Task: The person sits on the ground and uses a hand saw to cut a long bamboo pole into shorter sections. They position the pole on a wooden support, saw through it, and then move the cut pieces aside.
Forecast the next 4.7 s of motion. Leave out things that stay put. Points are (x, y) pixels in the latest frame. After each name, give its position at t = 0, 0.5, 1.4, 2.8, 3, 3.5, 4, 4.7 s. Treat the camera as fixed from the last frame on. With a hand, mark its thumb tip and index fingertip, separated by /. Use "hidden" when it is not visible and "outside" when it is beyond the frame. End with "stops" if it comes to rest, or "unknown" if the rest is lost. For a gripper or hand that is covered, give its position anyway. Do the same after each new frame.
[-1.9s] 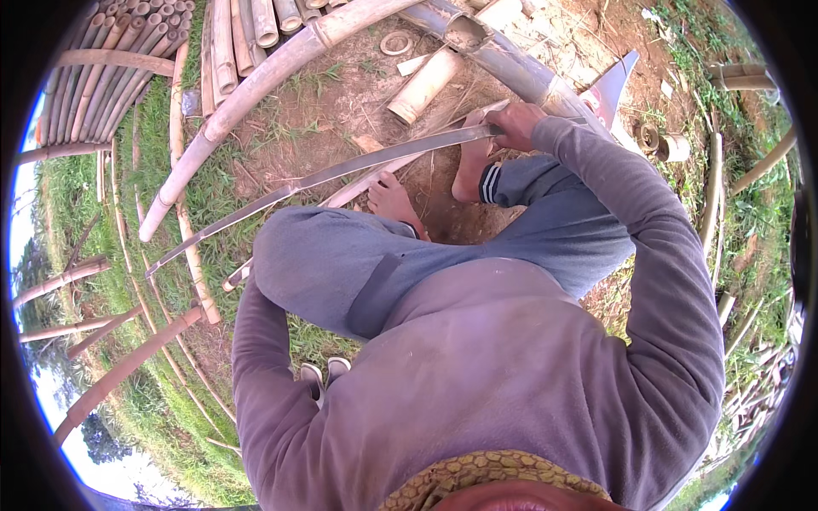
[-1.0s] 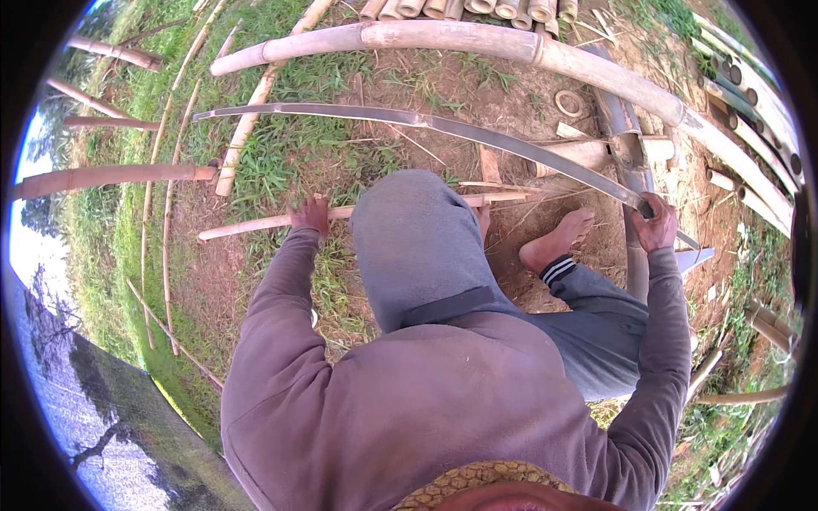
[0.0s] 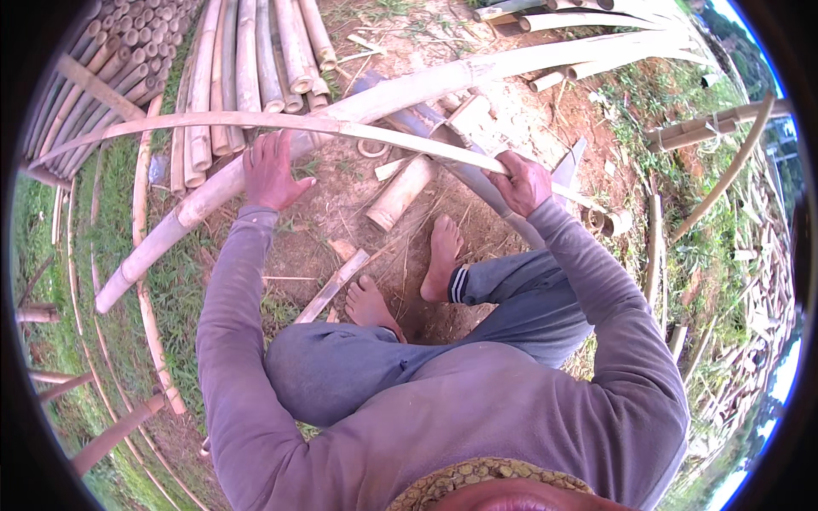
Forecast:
long thick bamboo pole: (371, 105) (426, 120) (297, 227) (402, 167) (413, 163) (454, 138) (418, 154) (385, 163)
long thin bamboo strip: (320, 125) (403, 94) (189, 286) (317, 195) (342, 183) (323, 193) (336, 180) (271, 217)
left hand: (305, 178)/(285, 129) (315, 195)/(309, 153) (188, 264)/(193, 253) (276, 223)/(258, 205) (335, 208)/(320, 164) (381, 194)/(374, 151) (334, 217)/(327, 174) (284, 239)/(263, 195)
right hand: (489, 172)/(497, 166) (485, 170)/(499, 168) (461, 171)/(465, 157) (396, 165)/(387, 144) (394, 169)/(386, 148) (396, 168)/(390, 145) (536, 200)/(543, 196) (567, 182)/(564, 189)

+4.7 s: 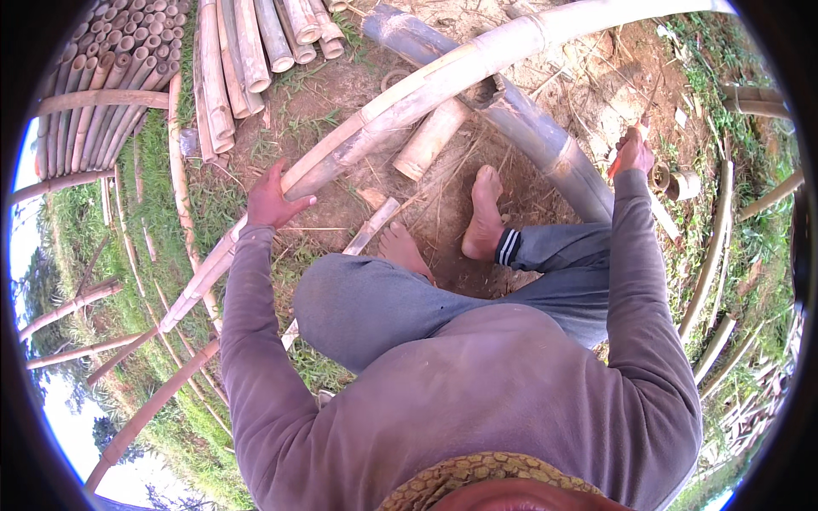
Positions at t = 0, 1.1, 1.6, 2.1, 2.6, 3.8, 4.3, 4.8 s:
long thick bamboo pole: (403, 109) (427, 90) (425, 86) (425, 83) (423, 86) (436, 75) (441, 73) (445, 72)
long thin bamboo strip: (291, 179) (285, 229) (286, 221) (282, 221) (284, 296) (245, 321) stops
hand saw with orange handle: (638, 125) (519, 226) (513, 221) (512, 212) (587, 194) (475, 167) (481, 171) (470, 164)
left hand: (307, 197)/(282, 157) (382, 105)/(374, 84) (382, 101)/(374, 80) (383, 101)/(374, 82) (379, 184)/(372, 158) (419, 78)/(400, 78) stops
right hand: (626, 127)/(623, 134) (552, 312)/(563, 281) (555, 305)/(563, 274) (555, 302)/(564, 273) (587, 295)/(613, 257) (516, 233)/(531, 200) (524, 238)/(539, 205) (510, 234)/(524, 198)

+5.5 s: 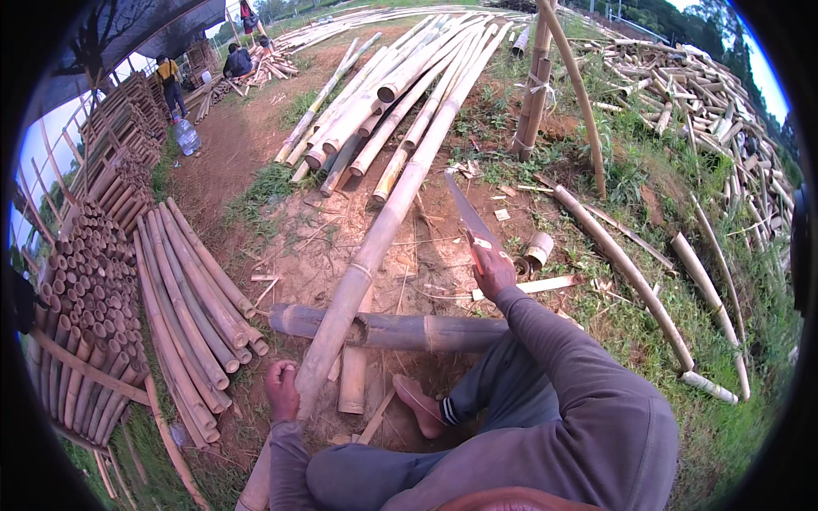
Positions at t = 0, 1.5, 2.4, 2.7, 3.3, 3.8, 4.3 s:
long thick bamboo pole: (339, 317) (323, 352) (323, 352) (323, 352) (323, 352) (311, 366) (320, 359)
hand saw with orange handle: (470, 220) (470, 264) stops
notched grey bamboo support log: (396, 332) (396, 332) (396, 332) (396, 332) (396, 332) (383, 329) (374, 334)
left hand: (292, 368)/(295, 368) (349, 496)/(345, 494) (347, 506)/(334, 504) (343, 506)/(326, 503) (337, 510)/(310, 509) (293, 456)/(259, 442) (300, 444)/(273, 414)
right hand: (472, 272)/(473, 249) (427, 354)/(423, 337) (431, 386)/(420, 366) (440, 404)/(425, 388) (404, 361)/(389, 344) (397, 347)/(391, 306) (384, 352)/(386, 310)

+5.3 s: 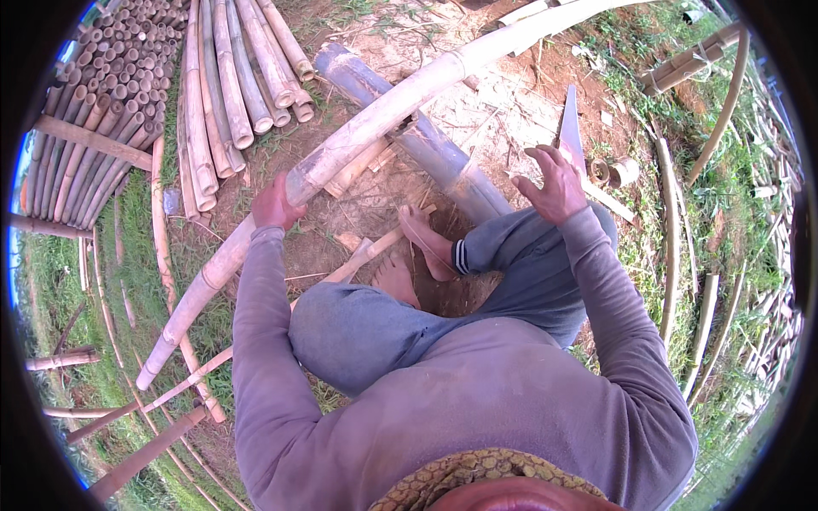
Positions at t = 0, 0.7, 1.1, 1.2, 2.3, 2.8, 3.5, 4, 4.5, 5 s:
hand saw with orange handle: (569, 138) (569, 138) (569, 138) (569, 138) (569, 138) (569, 138) (570, 129) (588, 110) (580, 112) (434, 131)
left hand: (302, 210)/(284, 175) (99, 231)/(57, 213) unknown

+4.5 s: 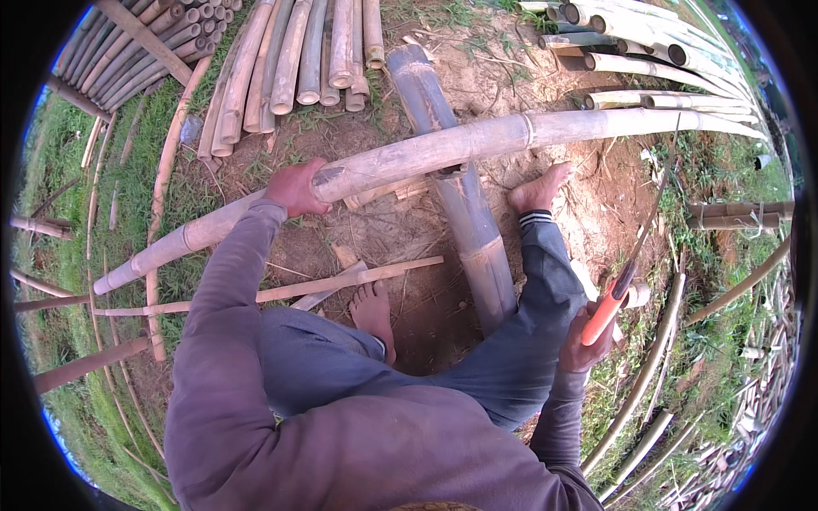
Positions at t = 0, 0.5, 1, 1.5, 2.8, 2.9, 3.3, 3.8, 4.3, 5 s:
long thick bamboo pole: (428, 152) (416, 147) (418, 135) (418, 135) (418, 135) (418, 135) (406, 142) (422, 144) stops
hand saw with orange handle: (631, 266) (486, 258) (462, 262) (477, 284) (467, 287) (462, 283) (454, 284) (401, 277) (369, 283) (397, 166)
left hand: (326, 209)/(323, 162) (334, 203)/(335, 172) (315, 252)/(318, 229) (312, 256)/(316, 230) (309, 255)/(309, 233) (306, 255)/(307, 231) (302, 216)/(286, 186) (291, 214)/(284, 174) (288, 215)/(282, 177) (292, 214)/(289, 172)
right hand: (582, 310)/(592, 305) (462, 307)/(473, 285) (455, 291)/(466, 280) (443, 290)/(456, 279) (438, 292)/(451, 283) (437, 292)/(449, 284) (457, 298)/(469, 285) (470, 290)/(483, 263) (466, 292)/(480, 264) (448, 205)/(462, 184)

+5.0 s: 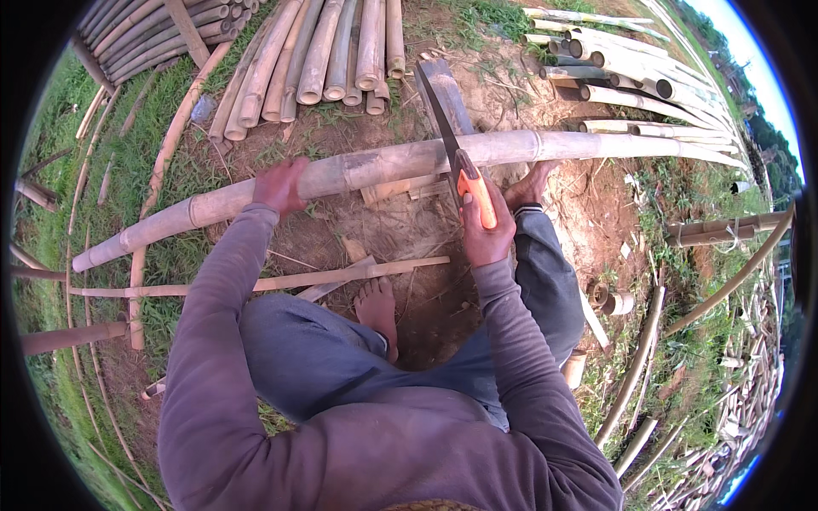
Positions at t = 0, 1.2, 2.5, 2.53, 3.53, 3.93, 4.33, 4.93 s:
hand saw with orange handle: (451, 144) (457, 182) (469, 245) (464, 222) (475, 250) (457, 185) (449, 137) (449, 138)
right hand: (467, 198)/(478, 181) (476, 243)/(486, 222) (493, 317)/(501, 294) (488, 286)/(496, 264) (494, 313)/(506, 288) (479, 242)/(489, 222) (472, 189)/(481, 172) (471, 175)/(478, 161)

